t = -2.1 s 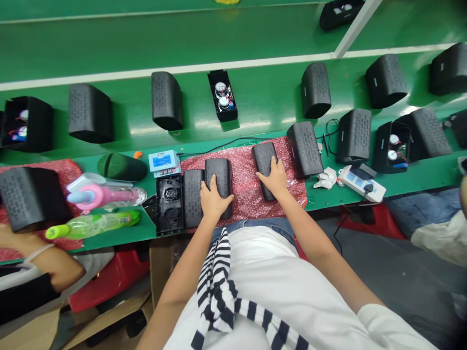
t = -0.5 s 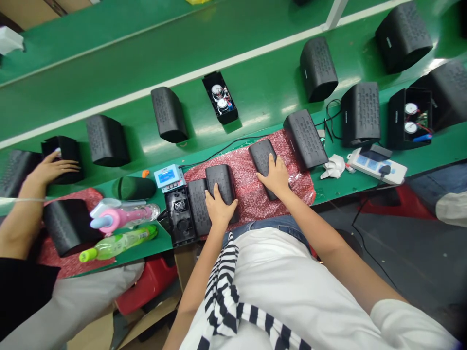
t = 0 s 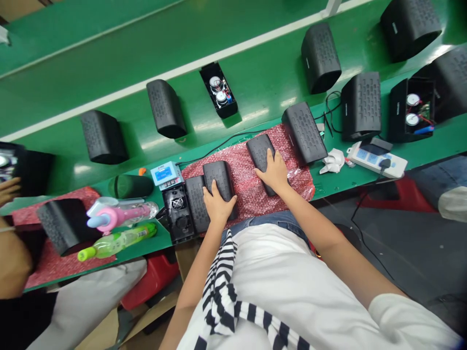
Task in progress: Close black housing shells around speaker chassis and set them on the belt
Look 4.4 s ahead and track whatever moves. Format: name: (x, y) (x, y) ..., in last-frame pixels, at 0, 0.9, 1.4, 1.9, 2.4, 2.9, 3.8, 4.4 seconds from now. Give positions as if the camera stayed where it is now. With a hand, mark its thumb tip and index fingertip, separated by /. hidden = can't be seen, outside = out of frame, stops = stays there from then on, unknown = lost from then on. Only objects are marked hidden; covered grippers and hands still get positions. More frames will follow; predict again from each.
black speaker with closed housing: (218, 187) (218, 187) (218, 187) (229, 192) (241, 197) stops
black speaker with closed housing: (264, 162) (264, 163) (267, 165) (275, 181) (267, 187) (265, 193) (266, 190) (266, 189)
left hand: (235, 196)/(213, 182) (231, 185)/(208, 169) (234, 194)/(210, 176) unknown
right hand: (257, 169)/(270, 149) (258, 166)/(267, 143) (267, 166)/(267, 161) (268, 182)/(284, 169) (265, 193)/(270, 181) (271, 197)/(267, 188) (271, 196)/(268, 181) (270, 195)/(268, 178)

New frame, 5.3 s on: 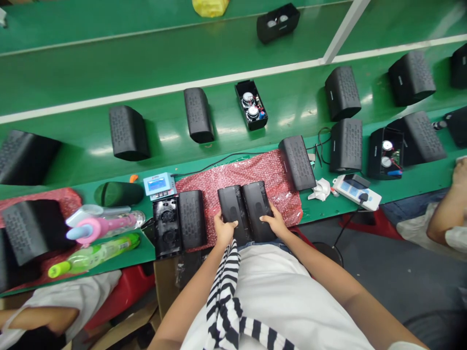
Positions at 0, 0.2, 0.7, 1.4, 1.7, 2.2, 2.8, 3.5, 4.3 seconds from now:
open speaker chassis with two silver drivers: (251, 105) (251, 105) (251, 105) (251, 105) (258, 100) (261, 122) (267, 154) stops
right hand: (263, 217)/(263, 199) (262, 216)/(263, 200) (262, 217)/(264, 200) (265, 137)/(261, 141) (260, 118)/(260, 126) (263, 143)/(262, 143) (269, 172)/(270, 173) (262, 211)/(264, 200) (249, 220)/(267, 197)

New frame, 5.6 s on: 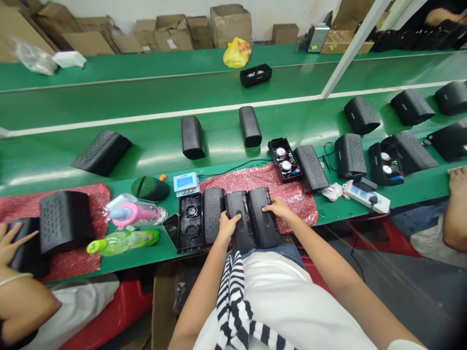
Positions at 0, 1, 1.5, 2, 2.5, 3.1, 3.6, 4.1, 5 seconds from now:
right hand: (264, 210)/(267, 203) (264, 209)/(263, 201) (264, 211)/(263, 202) (266, 216)/(263, 203) stops

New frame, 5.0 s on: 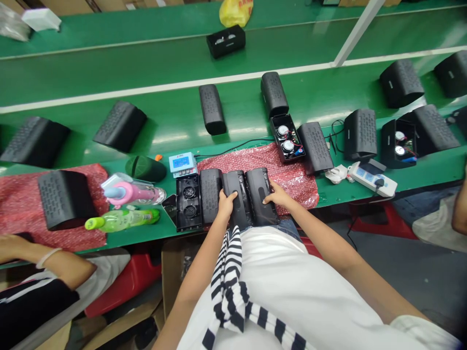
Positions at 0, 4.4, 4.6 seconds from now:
black speaker with closed housing: (261, 196) (259, 94) (259, 94)
open speaker chassis with two silver drivers: (287, 138) (276, 151) (273, 153)
right hand: (264, 200)/(261, 182) (244, 158)/(245, 155) (242, 162)/(241, 156)

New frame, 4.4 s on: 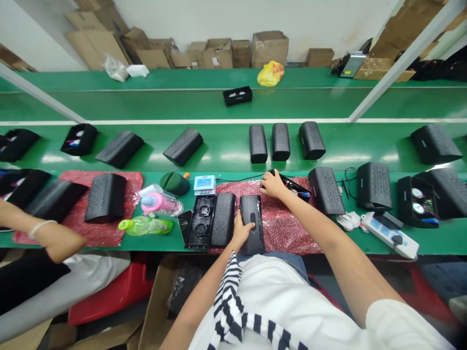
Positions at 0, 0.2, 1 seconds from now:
open speaker chassis with two silver drivers: (290, 188) (287, 189) (292, 207)
right hand: (260, 189)/(261, 187) (258, 192)/(258, 187) (282, 208)/(296, 191)

